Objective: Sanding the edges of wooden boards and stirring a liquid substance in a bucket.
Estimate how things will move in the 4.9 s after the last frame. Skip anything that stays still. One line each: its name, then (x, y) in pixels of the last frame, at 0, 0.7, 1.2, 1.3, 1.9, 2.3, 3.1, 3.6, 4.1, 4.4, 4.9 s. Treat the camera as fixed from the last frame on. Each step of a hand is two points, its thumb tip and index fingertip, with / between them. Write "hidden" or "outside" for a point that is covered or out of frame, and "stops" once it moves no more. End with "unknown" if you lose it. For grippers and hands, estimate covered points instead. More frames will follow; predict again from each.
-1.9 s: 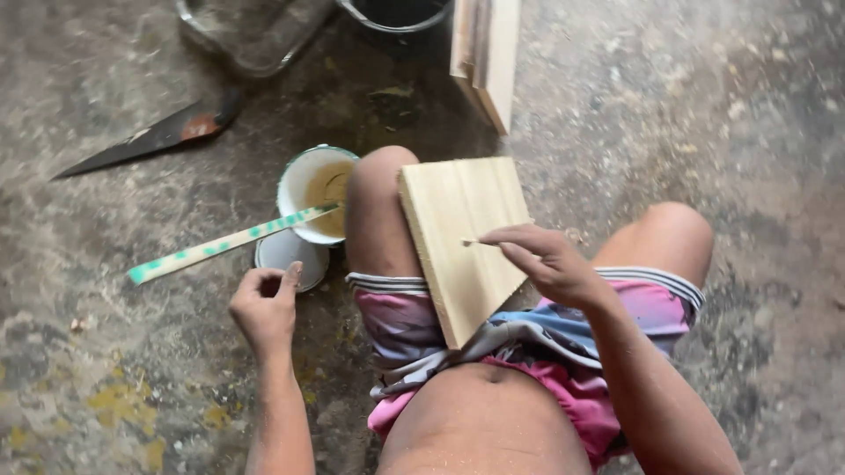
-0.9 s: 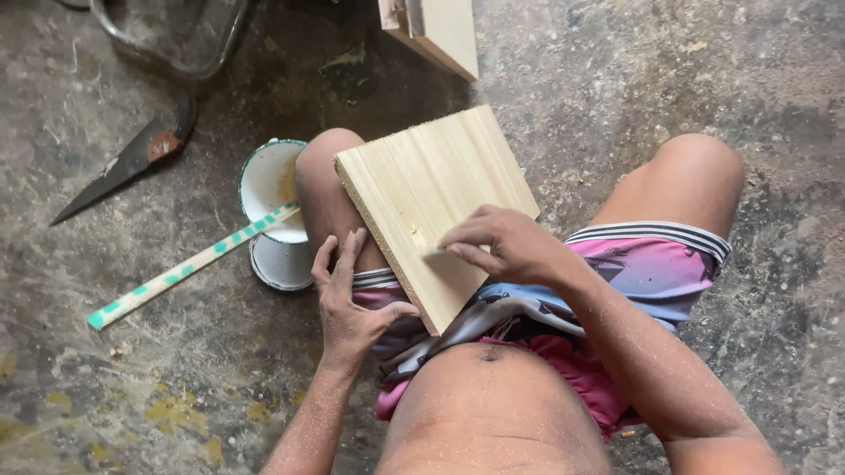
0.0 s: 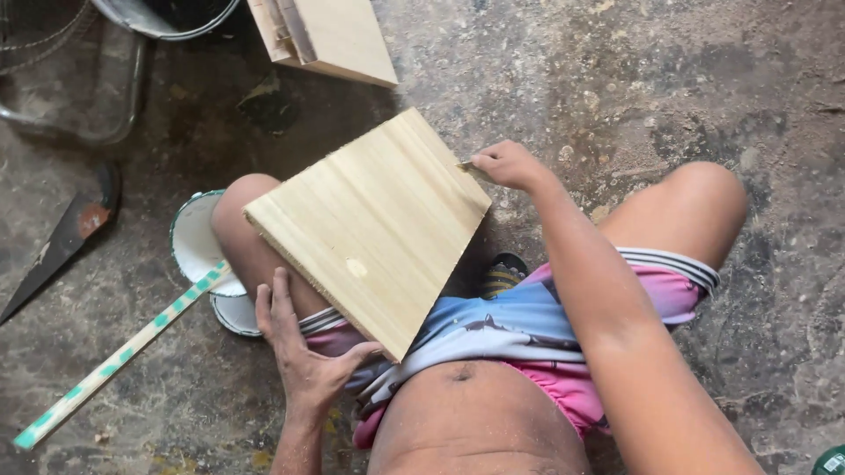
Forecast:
wooden board with putty-filled edge: (372, 227) (379, 221) (381, 214) (380, 215) (381, 237) (434, 229) (445, 193) (449, 187) (446, 185) (442, 190) (473, 184)
metal putty scraper: (470, 168) (464, 180) (463, 165) (461, 167) (469, 175) (521, 167) (525, 208) (493, 156) (562, 236) (591, 284) (704, 306)
left hand: (390, 351)/(287, 279) (389, 344)/(293, 265) (389, 343)/(296, 271) (388, 343)/(295, 270) (397, 339)/(295, 265) (407, 221)/(309, 106) (427, 165)/(386, 84) (430, 160)/(392, 80) (438, 159)/(398, 83) (429, 166)/(391, 89) (427, 160)/(431, 121)
right hand: (477, 161)/(480, 174) (466, 169)/(464, 181) (467, 154)/(464, 161) (462, 162)/(461, 169) (464, 156)/(461, 162) (568, 146)/(540, 124) (511, 257)/(490, 231) (473, 229)/(451, 195) (528, 306)/(513, 272) (554, 351)/(533, 314) (738, 357)/(723, 310)

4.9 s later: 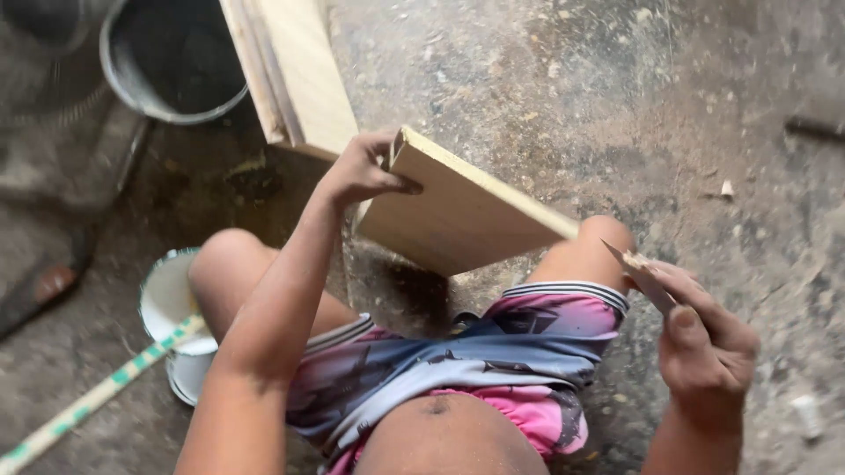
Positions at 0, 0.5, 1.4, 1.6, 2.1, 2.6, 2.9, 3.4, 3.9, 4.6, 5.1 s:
wooden board with putty-filled edge: (456, 211) (422, 198) (421, 196) (417, 195) (420, 188) (400, 155) (406, 148) (413, 148) (414, 147) (429, 152) (420, 158)
metal putty scraper: (644, 280) (480, 150) (467, 134) (439, 160) (452, 136) (504, 199) (448, 240) (441, 231) (457, 227) (485, 235) (475, 169)
left hand: (417, 191)/(420, 160) (394, 193)/(391, 176) (391, 199)/(385, 178) (392, 197)/(386, 178) (394, 199)/(388, 179) (383, 210)/(371, 192) (391, 143)/(385, 127) (414, 202)/(387, 159) (418, 205)/(392, 163) (433, 196)/(408, 164) (421, 195)/(402, 173)
right hand: (676, 316)/(658, 281) (491, 168)/(479, 149) (470, 138)/(454, 131) (439, 166)/(425, 159) (460, 140)/(443, 134) (513, 187)/(499, 181) (453, 237)/(445, 236) (448, 231)/(438, 228) (461, 226)/(451, 224) (491, 225)/(479, 223) (483, 170)/(473, 156)

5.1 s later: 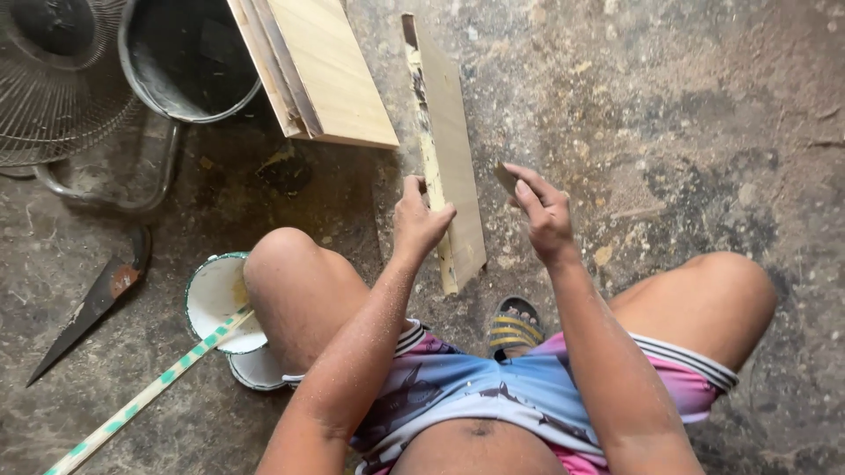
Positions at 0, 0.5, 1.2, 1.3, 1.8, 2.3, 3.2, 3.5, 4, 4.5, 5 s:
wooden board with putty-filled edge: (446, 165) (437, 165) (425, 165) (426, 165) (428, 167) (425, 163) (418, 162) (461, 149) (514, 158) (531, 153) (564, 3)
metal putty scraper: (508, 179) (467, 120) (416, 72) (413, 71) (452, 69) (421, 64) (585, 119) (636, 138) (637, 144) (634, 148) (631, 165)
left hand: (450, 209)/(429, 183) (444, 214)/(424, 166) (444, 216)/(423, 166) (444, 216)/(423, 166) (447, 217)/(427, 166) (437, 218)/(419, 162) (422, 209)/(401, 160) (439, 196)/(419, 155) (479, 204)/(458, 173) (495, 203)/(475, 169) (543, 44)/(494, 31)
right hand: (518, 180)/(505, 163) (476, 133)/(462, 114) (423, 83)/(409, 62) (419, 86)/(406, 62) (432, 96)/(424, 77) (424, 66)/(420, 68) (599, 112)/(576, 91) (666, 121)/(653, 100) (663, 140)/(647, 114) (656, 151)/(640, 127) (658, 172)/(640, 144)

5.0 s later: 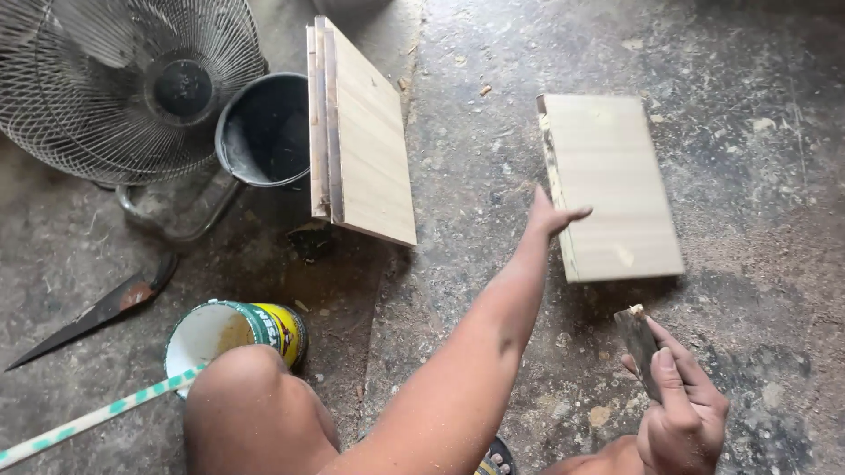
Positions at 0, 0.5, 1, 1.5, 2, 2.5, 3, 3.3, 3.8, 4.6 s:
wooden board with putty-filled edge: (610, 187) (642, 205) stops
wooden board with dark edge: (370, 139) (399, 149) (450, 189) (481, 346) (481, 347) (467, 345) (473, 343) (467, 343) (472, 346) (470, 350)
metal putty scraper: (639, 346) (643, 322) (616, 307) (551, 261) (518, 235) (570, 267) (500, 249) (558, 278) (522, 284) (520, 282)
left hand: (589, 212)/(550, 191) (389, 157)/(352, 129) (414, 197)/(409, 187) (468, 379)/(467, 328) (474, 379)/(473, 332) (454, 373)/(456, 326) (465, 373)/(462, 322) (454, 373)/(452, 326) (461, 375)/(456, 325) (454, 376)/(454, 339)
right hand: (663, 360)/(651, 328) (659, 337)/(646, 305) (642, 302)/(625, 299) (544, 272)/(546, 269) (523, 242)/(524, 242) (570, 282)/(569, 283) (503, 257)/(506, 261) (556, 286)/(554, 290) (520, 296)/(524, 295) (515, 286)/(517, 287)

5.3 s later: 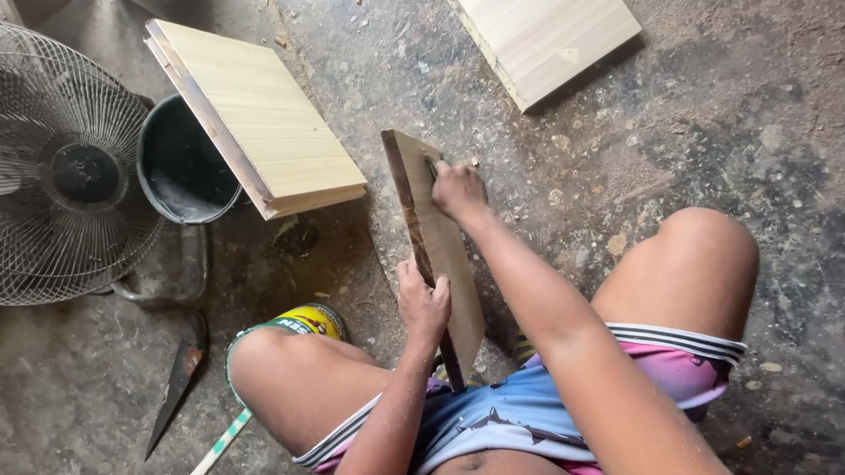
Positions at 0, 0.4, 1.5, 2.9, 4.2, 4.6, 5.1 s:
wooden board with dark edge: (436, 253) (436, 254) (433, 242) (450, 229) (463, 232) stops
metal putty scraper: (433, 169) (466, 171) (437, 168) (521, 146) (255, 359) (263, 343) (256, 350)
long stirring stick with green spots: (220, 443) (220, 443) (220, 443) (220, 443) outside (273, 469) outside
left hand: (444, 281)/(429, 267) (439, 283)/(423, 263) (431, 259)/(391, 222) (430, 242)/(397, 214) (244, 461)/(238, 455) (253, 451)/(250, 442) (260, 457)/(260, 448)
right hand: (444, 178)/(441, 178) (465, 178)/(464, 162) (437, 180)/(428, 165) (521, 130)/(514, 129) (261, 358)/(251, 351) (272, 348)/(266, 340) (263, 353)/(256, 345)

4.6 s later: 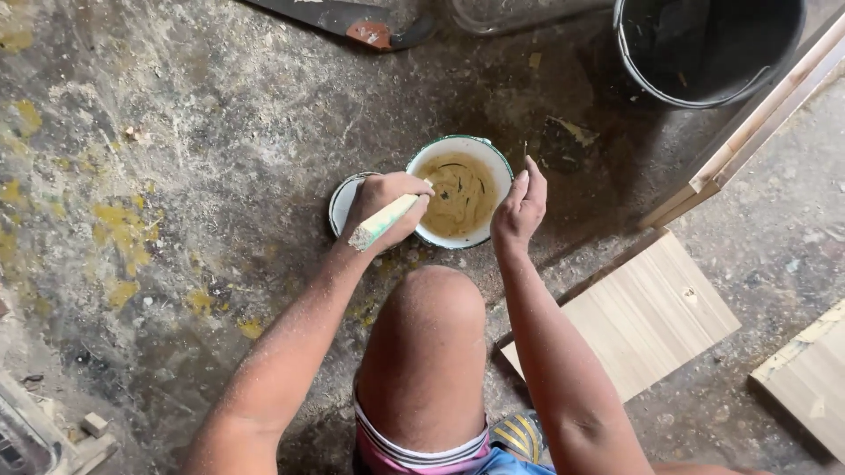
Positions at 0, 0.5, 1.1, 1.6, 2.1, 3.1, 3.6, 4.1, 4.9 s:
metal putty scraper: (526, 158) (526, 159) (512, 266) (495, 284) (504, 277) (722, 340) (718, 348) (714, 354) (702, 342)
long stirring stick with green spots: (389, 218) (360, 204) (254, 449) (317, 437) (376, 470) (395, 208) stops
left hand: (421, 198)/(433, 194) (405, 200)/(413, 195) (297, 439)/(308, 390) (335, 464)/(341, 419) outside (596, 394)/(632, 356) (580, 376)/(606, 358) (574, 379)/(601, 354) (579, 384)/(607, 354)
right hand: (525, 176)/(525, 158) (527, 172)/(529, 154) (542, 250)/(511, 233) (537, 270)/(502, 257) (539, 256)/(508, 253) (703, 341)/(717, 329) (688, 333)/(703, 325) (707, 346)/(700, 342) (680, 338)/(676, 342)

